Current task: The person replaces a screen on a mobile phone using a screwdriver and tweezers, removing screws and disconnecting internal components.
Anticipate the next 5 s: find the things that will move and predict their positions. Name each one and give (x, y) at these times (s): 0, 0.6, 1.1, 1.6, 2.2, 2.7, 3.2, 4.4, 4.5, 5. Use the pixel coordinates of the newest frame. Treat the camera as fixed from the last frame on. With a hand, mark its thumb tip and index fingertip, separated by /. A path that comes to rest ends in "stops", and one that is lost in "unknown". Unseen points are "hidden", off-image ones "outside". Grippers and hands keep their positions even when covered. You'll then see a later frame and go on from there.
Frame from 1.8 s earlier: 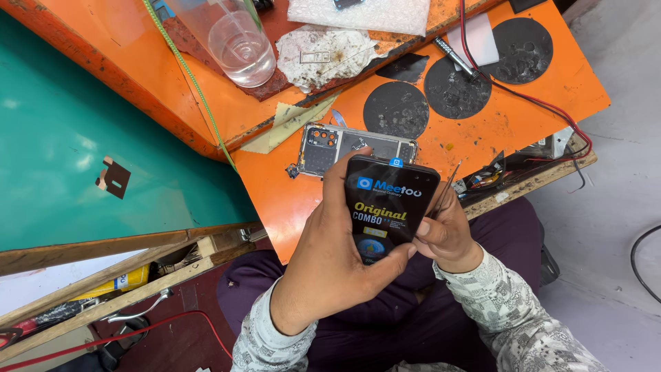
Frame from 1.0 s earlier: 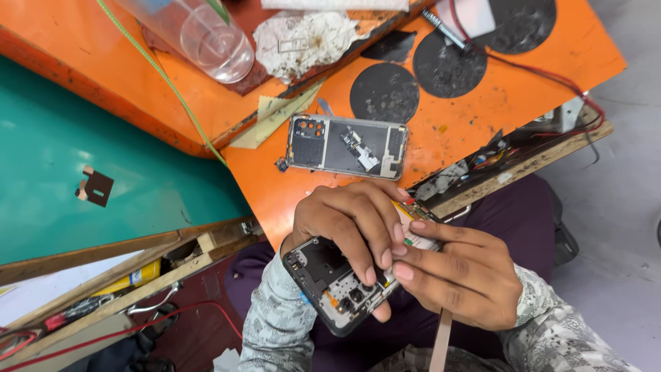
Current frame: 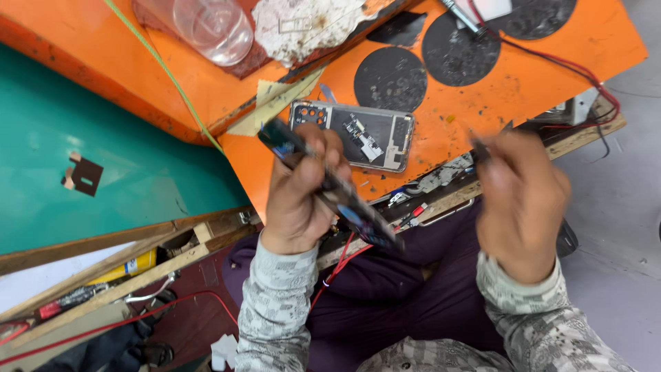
opened phone with Meetoo screen: (330, 188) (343, 168) (320, 199) (331, 214) (334, 231) (336, 233) (339, 236) (341, 168) (348, 163) (373, 175)
metal tweezers: (481, 154) (446, 91) stops
silver precision screwdriver: (459, 13) (466, 10) (466, 54) (386, 224) (377, 242) (385, 241) (396, 239) (461, 49) stops
left hand: (310, 165)/(315, 151) (339, 132)/(322, 110) (271, 129)/(374, 108) (303, 141)/(397, 129) (317, 169)/(406, 148) (322, 183)/(412, 158) (344, 194)/(392, 149) (330, 114)/(309, 99) (350, 118)/(316, 97) (397, 149)/(366, 116)
right hand: (484, 166)/(477, 147) (470, 22)/(472, 5) (489, 59)/(494, 31) (416, 220)/(416, 220) (402, 247)/(396, 231) (415, 254)/(403, 237) (424, 251)/(412, 240) (406, 151)/(397, 127) (394, 176)/(386, 158) (405, 185)/(400, 178)

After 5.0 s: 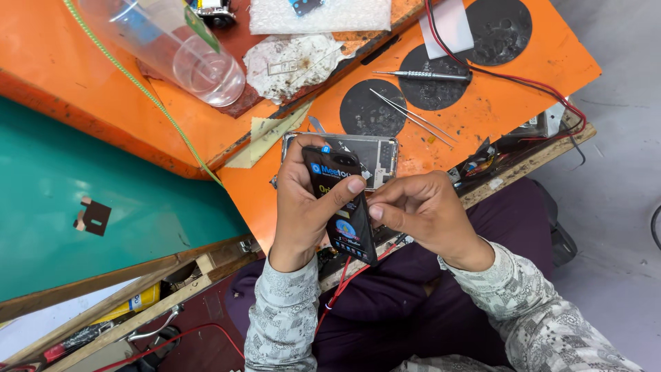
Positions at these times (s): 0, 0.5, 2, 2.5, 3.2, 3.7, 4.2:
left hand: (363, 181)/(332, 149) (366, 186)/(334, 151) (365, 186)/(334, 152) (365, 187)/(333, 152) (364, 191)/(326, 164) (365, 201)/(320, 178) (366, 201)/(322, 178)

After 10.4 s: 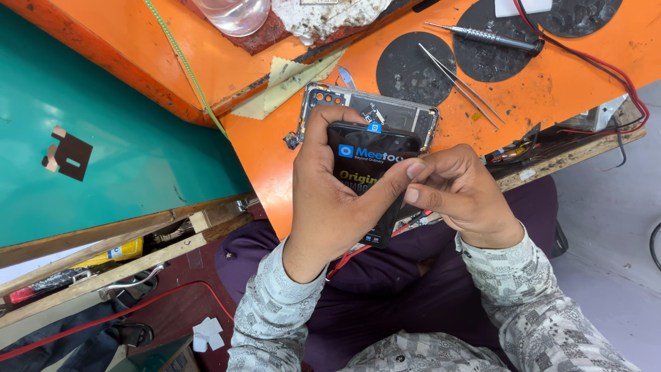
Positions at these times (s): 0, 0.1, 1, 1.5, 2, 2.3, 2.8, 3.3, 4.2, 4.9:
opened phone with Meetoo screen: (369, 182) (369, 182) (368, 185) (365, 183) (368, 301) (368, 295) stops
left hand: (411, 168)/(365, 123) (411, 168)/(365, 123) (409, 169)/(365, 131) (400, 174)/(350, 138) (328, 371)/(366, 319) outside/(373, 310) (310, 359)/(369, 308) (310, 353)/(371, 311) (315, 357)/(373, 313) (314, 358)/(373, 316)
right hand: (413, 192)/(407, 181) (413, 192)/(407, 180) (414, 194)/(408, 183) (416, 219)/(416, 187) (420, 263)/(453, 265) (418, 269)/(448, 261) (409, 272)/(440, 266) (409, 279)/(430, 274) stops

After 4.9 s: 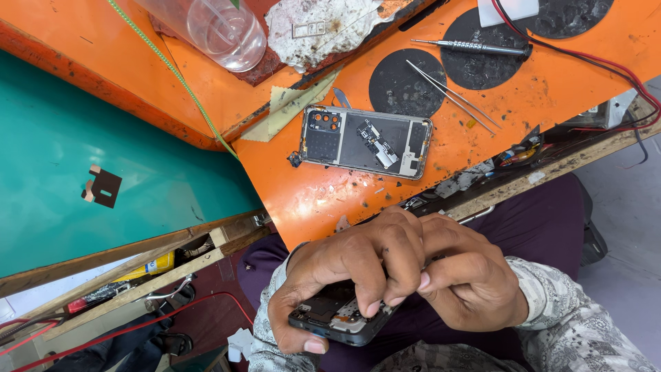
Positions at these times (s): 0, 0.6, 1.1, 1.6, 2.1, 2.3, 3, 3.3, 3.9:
opened phone with Meetoo screen: (359, 295) (357, 290) (359, 291) (358, 293) (359, 293) (358, 292) (356, 293) (354, 281) (364, 213)
right hand: (405, 279)/(424, 275) (407, 279)/(426, 275) (406, 283)/(425, 277) (407, 285)/(423, 278) (409, 282)/(426, 275) (408, 282)/(425, 274) (410, 286)/(424, 280) (410, 270)/(419, 259) (402, 220)/(405, 198)

